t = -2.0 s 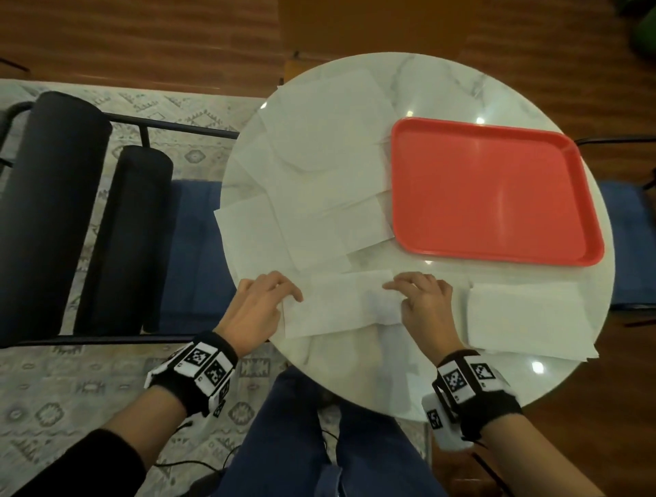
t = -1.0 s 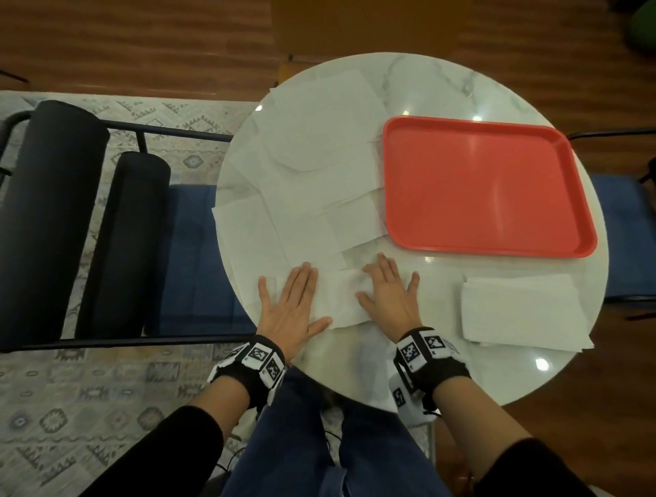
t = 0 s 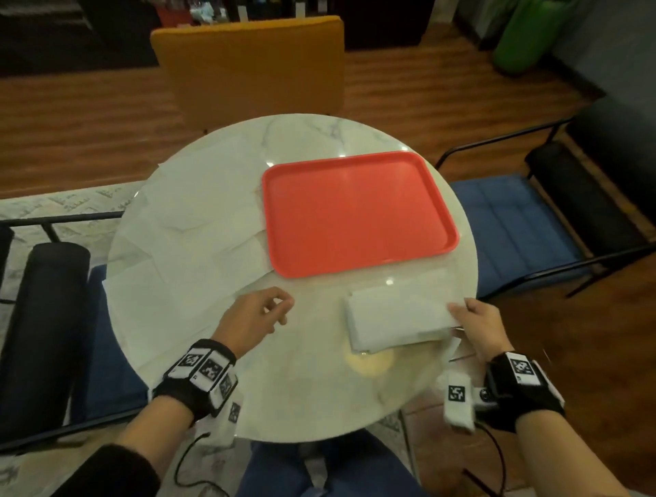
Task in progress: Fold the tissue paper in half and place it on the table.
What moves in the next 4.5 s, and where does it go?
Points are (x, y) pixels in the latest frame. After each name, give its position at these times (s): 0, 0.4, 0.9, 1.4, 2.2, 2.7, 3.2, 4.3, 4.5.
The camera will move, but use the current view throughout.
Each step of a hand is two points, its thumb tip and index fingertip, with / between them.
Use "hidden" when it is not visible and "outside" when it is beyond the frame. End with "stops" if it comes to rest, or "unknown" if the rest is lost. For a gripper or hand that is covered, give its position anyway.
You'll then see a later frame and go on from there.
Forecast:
white tissue paper: (205, 261) (205, 261) (205, 261) (205, 261) (205, 261) (205, 261) hidden (162, 262) (169, 294)
left hand: (290, 301)/(293, 306) (332, 322)/(324, 313) (362, 327)/(339, 307) (384, 352)/(378, 278) (261, 340)/(261, 325) unknown
right hand: (451, 307)/(446, 311) (453, 315)/(470, 307) (446, 304)/(461, 287) (415, 353)/(395, 277) (368, 316)/(357, 307) unknown

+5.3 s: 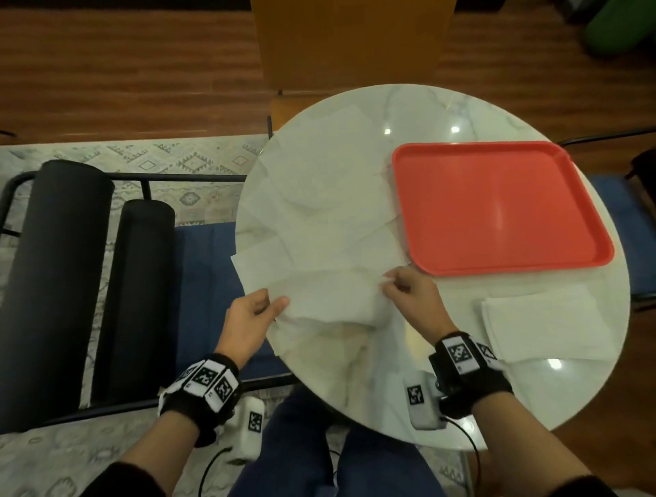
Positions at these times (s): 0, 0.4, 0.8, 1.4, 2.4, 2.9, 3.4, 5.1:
white tissue paper: (333, 297) (344, 307) (354, 319) (358, 306) (374, 303) (529, 325) hidden (542, 322)
left hand: (289, 296)/(280, 306) (288, 346)/(297, 335) (304, 314)/(308, 314) (334, 311)/(324, 279) (356, 343)/(361, 303) (459, 310)/(465, 305) unknown
right hand: (384, 286)/(380, 285) (398, 347)/(393, 349) (404, 322)/(403, 328) (395, 302)/(406, 277) (408, 332)/(407, 332) (595, 337)/(584, 326) unknown

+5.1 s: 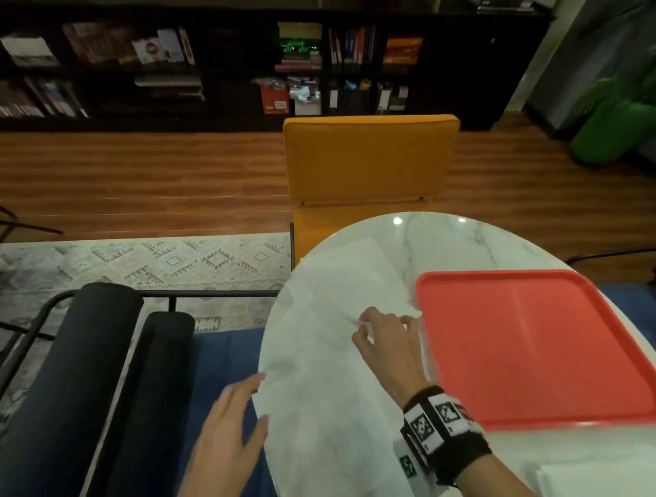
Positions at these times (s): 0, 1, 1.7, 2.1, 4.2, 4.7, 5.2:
white tissue paper: hidden (381, 433) (379, 444) (379, 449) outside stops

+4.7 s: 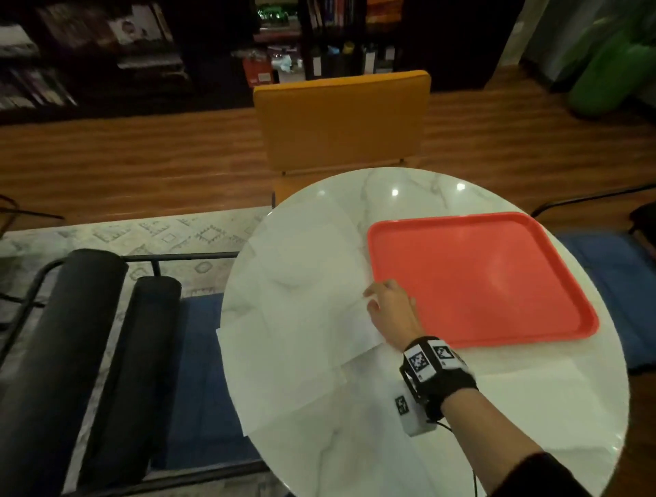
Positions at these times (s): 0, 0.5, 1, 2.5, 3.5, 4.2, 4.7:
white tissue paper: (305, 246) (305, 246) hidden (331, 379) (334, 372) (334, 374) (392, 403)

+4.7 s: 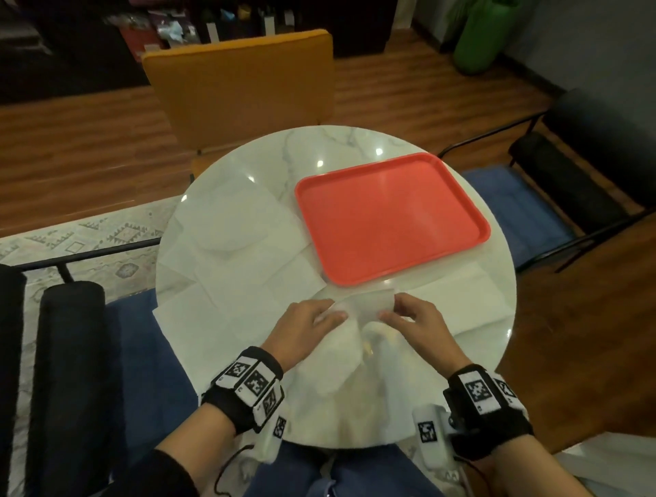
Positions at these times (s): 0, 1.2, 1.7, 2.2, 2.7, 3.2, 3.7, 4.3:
white tissue paper: (346, 330) (452, 305) stops
white tissue paper: (228, 217) (228, 217) (228, 217) (243, 235) (259, 252) (271, 270) (289, 334) (280, 320)

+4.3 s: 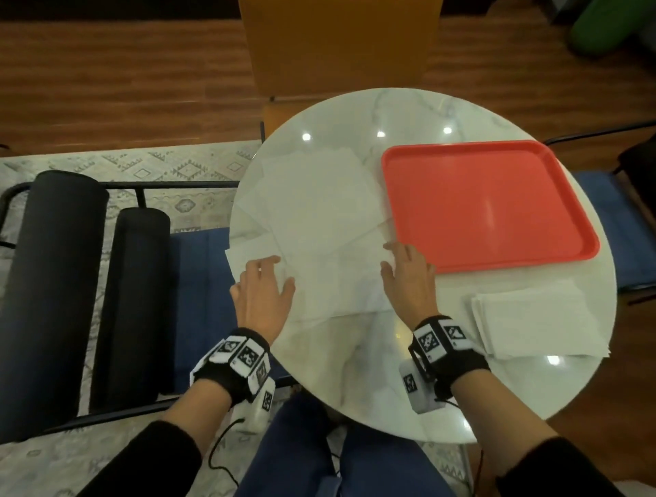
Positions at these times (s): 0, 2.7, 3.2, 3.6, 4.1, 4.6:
white tissue paper: (333, 290) (534, 324) stops
white tissue paper: hidden (329, 251) (329, 251) (326, 253) (321, 257) (347, 278)

